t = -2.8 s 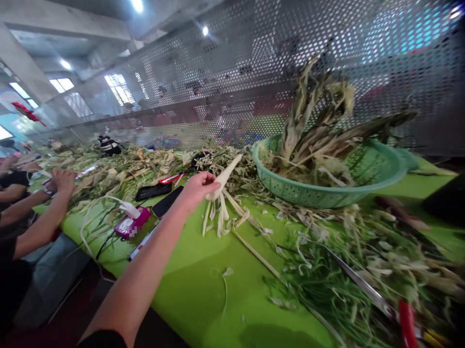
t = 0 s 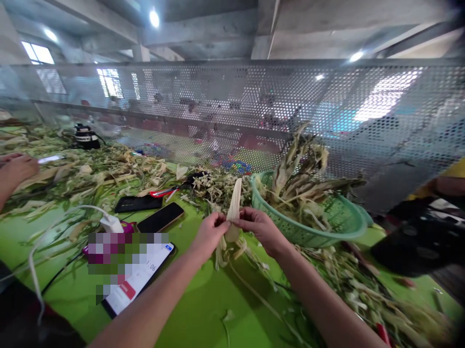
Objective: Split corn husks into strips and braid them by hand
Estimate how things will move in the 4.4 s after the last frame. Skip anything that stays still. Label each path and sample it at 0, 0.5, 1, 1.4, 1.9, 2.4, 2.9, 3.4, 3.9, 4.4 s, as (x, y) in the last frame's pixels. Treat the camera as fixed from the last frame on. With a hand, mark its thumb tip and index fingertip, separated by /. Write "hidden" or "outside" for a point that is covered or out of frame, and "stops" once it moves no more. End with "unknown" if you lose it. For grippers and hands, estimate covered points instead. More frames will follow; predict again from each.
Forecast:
pale corn husk split into strips: (234, 208) (225, 225) (223, 217) (225, 203) (219, 204) (222, 209) (219, 207) (230, 200) (243, 210) (243, 207)
short tan corn husk piece: hidden (239, 204) (249, 206) stops
left hand: (231, 222)/(228, 224) (218, 217)/(214, 216) (217, 235)/(215, 237) (228, 218)/(226, 220) (229, 219)/(231, 220) (231, 222)/(232, 217) (228, 224)/(226, 221) (227, 219)/(224, 220) (234, 220)/(234, 225) (237, 219)/(234, 224)
right hand: (233, 220)/(236, 220) (244, 216)/(241, 207) (236, 226)/(237, 231) (232, 221)/(237, 223) (230, 224)/(231, 221) (232, 223)/(233, 223) (228, 224)/(229, 222) (237, 214)/(240, 216) (237, 216)/(237, 218) (236, 217)/(235, 219)

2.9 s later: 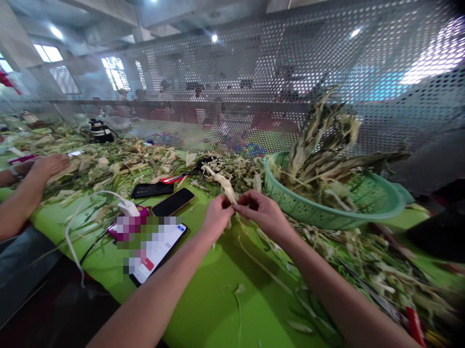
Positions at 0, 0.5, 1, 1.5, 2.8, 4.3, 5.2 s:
pale corn husk split into strips: (228, 189) (240, 182) (254, 191) (254, 188) (254, 189) (240, 184) (212, 181)
left hand: (238, 206)/(237, 203) (237, 201)/(234, 202) (244, 201)/(244, 206) (247, 200)/(245, 205) (239, 200)/(236, 203) (243, 199)/(240, 192) (221, 189)/(222, 183)
right hand: (238, 205)/(239, 204) (247, 195)/(251, 198) (247, 198)/(247, 200) (246, 198)/(246, 201) (245, 203)/(245, 205) (239, 201)/(236, 200) (235, 209)/(236, 208)

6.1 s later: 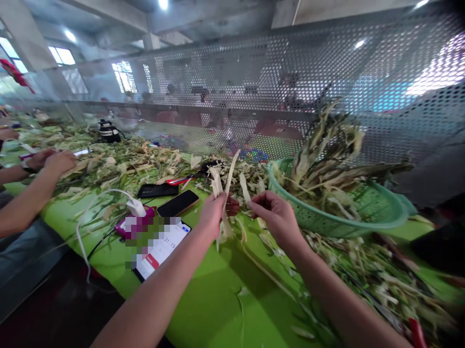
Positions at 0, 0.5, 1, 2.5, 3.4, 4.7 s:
pale corn husk split into strips: (222, 191) (231, 188) (251, 194) (258, 194) (260, 194) (262, 186)
left hand: (230, 191)/(231, 195) (240, 194)/(237, 194) (250, 205)/(253, 206) (235, 197)/(243, 193) (254, 205)/(258, 209) (244, 195)/(237, 209)
right hand: (248, 203)/(252, 205) (239, 209)/(245, 215) (250, 201)/(250, 202) (247, 205)/(248, 201) (248, 203)/(251, 203) (362, 156)/(353, 158)

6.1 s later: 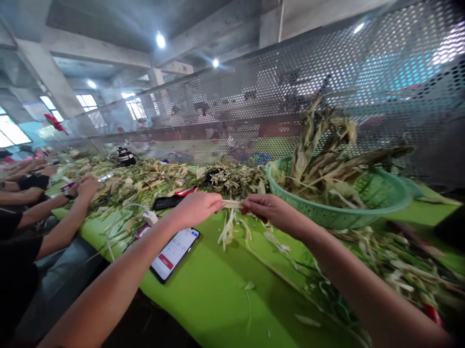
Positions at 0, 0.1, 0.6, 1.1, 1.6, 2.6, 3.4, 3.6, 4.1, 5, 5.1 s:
pale corn husk split into strips: (232, 204) (231, 203) (233, 201) (247, 195) (252, 205) (245, 204) (240, 201) (233, 205) (220, 229) (224, 228) (224, 229)
left hand: (224, 202)/(216, 213) (222, 203)/(214, 213) (212, 204)/(209, 214) (205, 196)/(201, 210) (244, 202)/(249, 191) (244, 208)/(245, 220) (239, 208)/(241, 219) (236, 206)/(236, 216) (226, 218)/(224, 226) stops
right hand: (243, 201)/(245, 214) (245, 201)/(249, 213) (258, 196)/(261, 208) (273, 193)/(278, 203) (262, 205)/(274, 215) (280, 172)/(279, 176) (293, 155)/(296, 173) (313, 186)/(320, 214) (330, 269)/(331, 267) (315, 252)/(322, 255) (320, 253)/(327, 258)

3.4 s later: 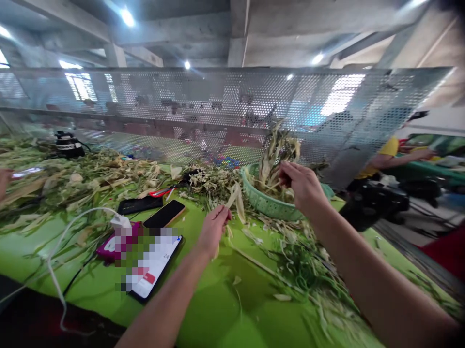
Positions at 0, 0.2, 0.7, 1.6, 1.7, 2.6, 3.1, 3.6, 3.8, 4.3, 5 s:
pale corn husk split into strips: (230, 201) (224, 205) (211, 230) (214, 228) (215, 230) (218, 231) (225, 231) (266, 228) (267, 228) (231, 210) (236, 218)
thin green tying strip: hidden hidden hidden hidden hidden hidden (304, 291) (294, 250) (277, 237) (272, 233) (260, 222)
left hand: (231, 208)/(231, 219) (227, 206)/(226, 216) (216, 218)/(215, 227) (219, 220)/(218, 228) (219, 220)/(218, 228) (221, 222)/(221, 232) (226, 224)/(229, 234) (268, 228)/(273, 239) (272, 228)/(276, 240) (233, 206)/(235, 213) (239, 212)/(241, 220)
right hand: (278, 162)/(277, 178) (295, 189)/(296, 210) (299, 253)/(297, 251) (291, 241)/(292, 243) (295, 242)/(296, 244) (309, 274)/(301, 274) (307, 289)/(307, 297) (296, 248)/(295, 248) (281, 233)/(278, 234) (275, 232)/(272, 235) (266, 220)/(267, 225)

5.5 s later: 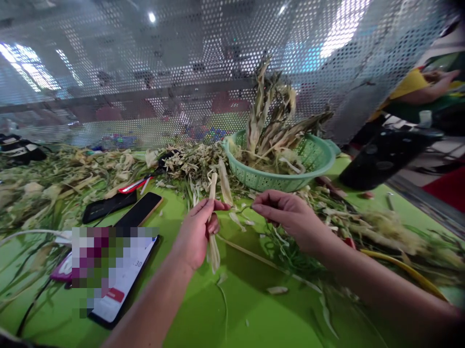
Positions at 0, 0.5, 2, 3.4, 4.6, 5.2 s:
pale corn husk split into strips: (212, 211) (231, 224) (245, 234) (239, 205) (260, 236) (239, 205)
thin green tying strip: (244, 208) (245, 216) (254, 236) (243, 221) (254, 225) (236, 219)
left hand: (217, 200)/(222, 207) (238, 212)/(245, 216) (243, 238)/(244, 250) (236, 213)/(240, 223) (254, 234)/(258, 240) (233, 211)/(237, 212)
right hand: (252, 205)/(255, 209) (251, 215)/(247, 217) (260, 229)/(253, 234) (253, 214)/(249, 220) (258, 210)/(254, 215) (244, 227)/(243, 236)

